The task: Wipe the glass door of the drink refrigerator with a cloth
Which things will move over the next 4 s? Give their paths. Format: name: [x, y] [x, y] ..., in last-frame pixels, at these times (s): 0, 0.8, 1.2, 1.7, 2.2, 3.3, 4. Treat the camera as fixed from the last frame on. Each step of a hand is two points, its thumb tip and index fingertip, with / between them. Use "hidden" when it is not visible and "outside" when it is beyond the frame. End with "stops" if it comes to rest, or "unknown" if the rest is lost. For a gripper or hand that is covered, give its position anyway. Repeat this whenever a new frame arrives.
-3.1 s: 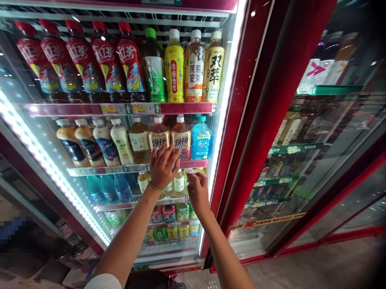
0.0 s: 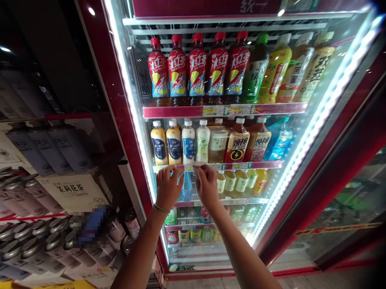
small white cloth: [198, 166] [178, 167] [178, 171] [181, 174] [170, 176] [149, 129] [164, 159]
left hand: [181, 174]/[181, 172] [163, 178]/[164, 174] [163, 179]/[164, 175] [162, 181]/[164, 176] [147, 176]/[153, 170] [128, 146]/[135, 140] [131, 137]/[141, 127]
right hand: [202, 173]/[196, 164] [183, 174]/[177, 164] [181, 174]/[175, 164] [182, 178]/[175, 170] [174, 182]/[164, 175] [154, 149]/[135, 140] [168, 167]/[150, 160]

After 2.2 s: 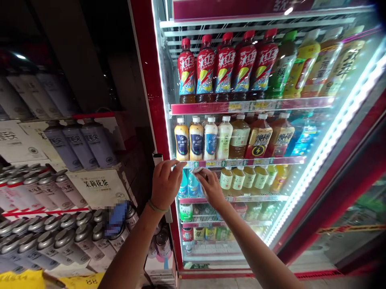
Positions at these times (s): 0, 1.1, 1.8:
small white cloth: [197, 170] [181, 124] [193, 153]
left hand: [181, 168]/[187, 162] [165, 139]/[169, 134] [171, 130]/[178, 121]
right hand: [201, 176]/[192, 168] [184, 144]/[169, 134] [195, 161]/[182, 153]

